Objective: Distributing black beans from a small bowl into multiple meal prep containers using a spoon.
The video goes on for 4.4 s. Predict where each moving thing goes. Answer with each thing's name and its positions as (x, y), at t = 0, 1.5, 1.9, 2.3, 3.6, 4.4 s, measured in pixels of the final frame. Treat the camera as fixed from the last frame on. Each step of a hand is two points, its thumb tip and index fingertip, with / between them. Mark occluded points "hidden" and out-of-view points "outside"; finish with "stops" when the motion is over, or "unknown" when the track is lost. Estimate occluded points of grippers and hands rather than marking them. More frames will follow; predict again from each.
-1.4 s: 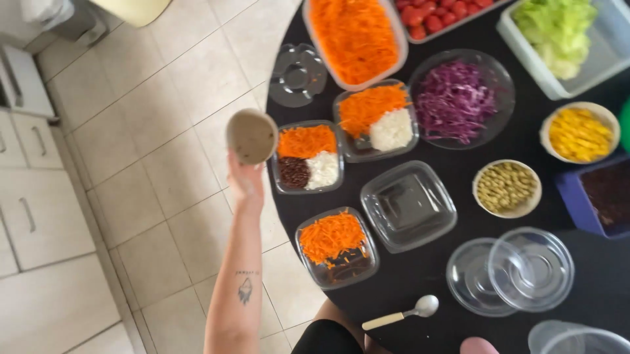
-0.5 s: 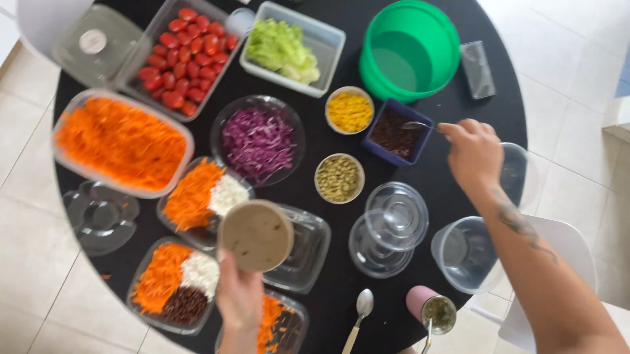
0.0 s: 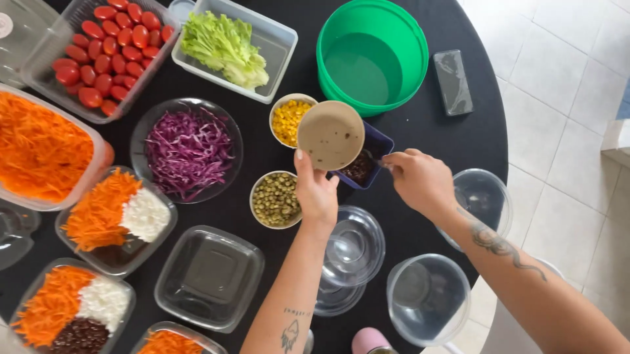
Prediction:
small beige bowl: (331, 136) (320, 134) (327, 136) (313, 137) (327, 133) (333, 144)
metal spoon with brown handle: (380, 163) (379, 127) (372, 160) (386, 151) (368, 164) (386, 139)
left hand: (295, 150)/(300, 137) (291, 146)/(285, 135) (299, 150)/(295, 136) (286, 153)/(281, 137) (299, 149)/(296, 137) (304, 154)/(301, 142)
right hand: (397, 168)/(388, 161) (406, 143)/(390, 129) (379, 156)/(371, 156) (403, 152)/(395, 145) (375, 160)/(366, 159) (405, 144)/(393, 135)

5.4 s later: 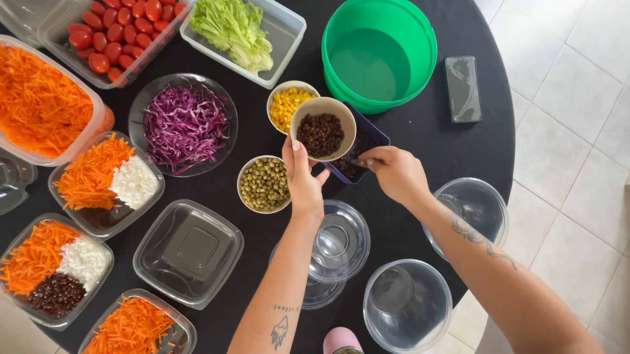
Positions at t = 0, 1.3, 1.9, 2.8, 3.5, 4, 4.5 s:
small beige bowl: (323, 129) (331, 132) (144, 226) outside outside outside outside
metal spoon with brown handle: (362, 162) (362, 140) (175, 206) (45, 239) (37, 229) (102, 210) (15, 203)
left hand: (292, 139)/(293, 127) (297, 141)/(299, 126) (83, 261)/(117, 217) outside outside outside outside
right hand: (371, 158)/(362, 157) (389, 159)/(373, 145) (223, 213)/(192, 207) (63, 247)/(53, 236) (57, 239)/(44, 228) (127, 233)/(111, 219) (50, 212)/(21, 200)

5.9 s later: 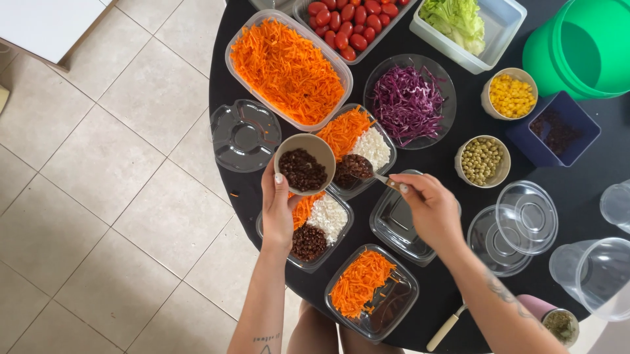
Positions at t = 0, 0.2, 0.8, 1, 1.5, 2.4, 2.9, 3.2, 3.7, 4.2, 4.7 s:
small beige bowl: (304, 164) (303, 165) (323, 166) (320, 161) (324, 163) (308, 165) (326, 169) (327, 165) (323, 168) (298, 162) (326, 167)
metal spoon with brown handle: (382, 179) (366, 171) (356, 165) (349, 185) (351, 180) (384, 167) (358, 185) (346, 190) (369, 180) (368, 173) (353, 153)
left hand: (276, 171)/(276, 154) (275, 173)/(273, 156) (298, 170)/(293, 154) (302, 171)/(291, 154) (302, 176)/(295, 156) (281, 177)/(278, 157) (301, 169)/(301, 153) (308, 174)/(299, 156) (295, 176)/(294, 155) (270, 175)/(267, 153) (298, 169)/(299, 148)
right hand: (402, 187)/(394, 177) (397, 197)/(379, 180) (386, 185)/(364, 169) (366, 189)/(353, 182) (371, 187)/(360, 177) (422, 192)/(400, 175) (383, 194)/(364, 185) (369, 195)/(352, 185) (391, 190)/(380, 178) (399, 194)/(380, 177) (385, 163)/(357, 157)

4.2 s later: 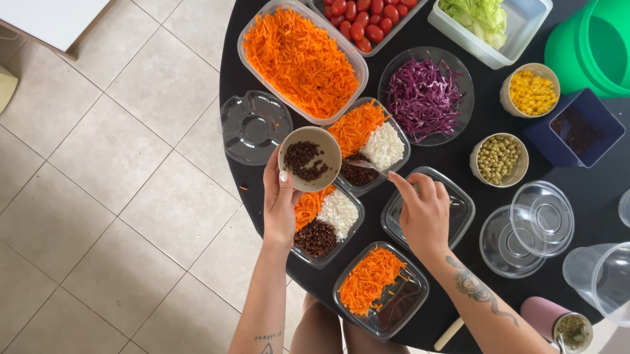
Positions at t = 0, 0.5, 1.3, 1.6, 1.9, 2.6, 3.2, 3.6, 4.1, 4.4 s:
small beige bowl: (310, 158) (339, 165) (365, 157) (367, 155) (371, 154) (374, 152) (344, 146) (310, 152) (312, 151) (352, 158)
metal spoon with brown handle: (380, 171) (367, 150) (392, 158) (392, 171) (388, 181) (393, 177) (404, 182) (389, 175) (398, 178) (517, 178)
left hand: (281, 172)/(279, 149) (311, 166)/(311, 144) (361, 164)/(351, 135) (366, 169)/(358, 137) (371, 171)/(363, 138) (373, 172)/(369, 136) (341, 159)/(328, 126) (298, 165)/(284, 135) (288, 159)/(280, 134) (325, 167)/(323, 147)
right hand: (412, 193)/(393, 176) (400, 162)/(372, 155) (415, 180)/(401, 164) (416, 194)/(401, 177) (415, 205)/(398, 187) (419, 198)/(404, 183) (429, 204)/(414, 189) (412, 190)/(401, 178) (423, 197)/(408, 181) (547, 201)/(534, 186)

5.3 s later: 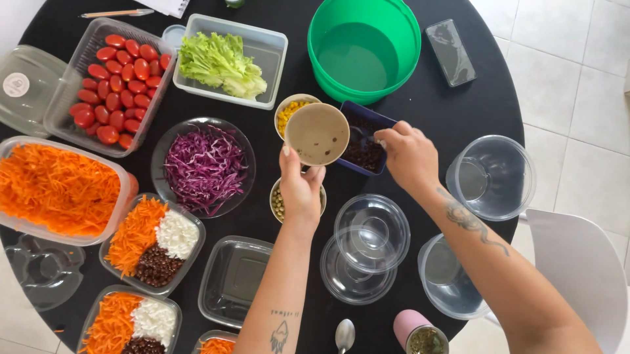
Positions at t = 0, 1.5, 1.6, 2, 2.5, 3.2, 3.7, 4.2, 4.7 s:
small beige bowl: (317, 135) (329, 134) (325, 139) (169, 232) outside (12, 349) (17, 347) (20, 347) (28, 342)
metal spoon with brown handle: (375, 141) (402, 126) (372, 142) (196, 249) (162, 265) (157, 279) (163, 267) (153, 275) (195, 250)
left hand: (283, 146)/(285, 136) (298, 141)/(297, 131) (288, 150)/(289, 137) (123, 258)/(137, 228) outside outside outside outside outside
right hand: (388, 142)/(379, 140) (420, 130)/(413, 122) (392, 145)/(385, 135) (219, 248)/(204, 240) (179, 269)/(168, 262) (173, 283)/(164, 277) (178, 274)/(170, 266) (171, 286)/(159, 276) (225, 263)/(201, 250)

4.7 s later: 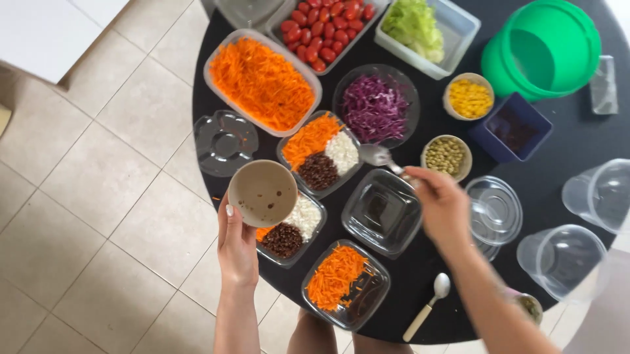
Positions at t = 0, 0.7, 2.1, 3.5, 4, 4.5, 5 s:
small beige bowl: (263, 193) (391, 158) (434, 160) (177, 310) (175, 314) (175, 315) (182, 312)
metal spoon with brown handle: (397, 169) (541, 135) (485, 179) (301, 255) (308, 259) (301, 241) (294, 252)
left hand: (227, 208)/(232, 187) (375, 161)/(359, 146) (406, 163)/(398, 145) (136, 338)/(150, 306) (131, 342)/(146, 311) (132, 346)/(147, 314) (138, 341)/(153, 308)
right hand: (418, 186)/(408, 169) (560, 150)/(550, 142) (513, 185)/(505, 175) (317, 263)/(308, 257) (321, 267)/(314, 260) (326, 252)/(307, 243) (317, 266)/(304, 256)

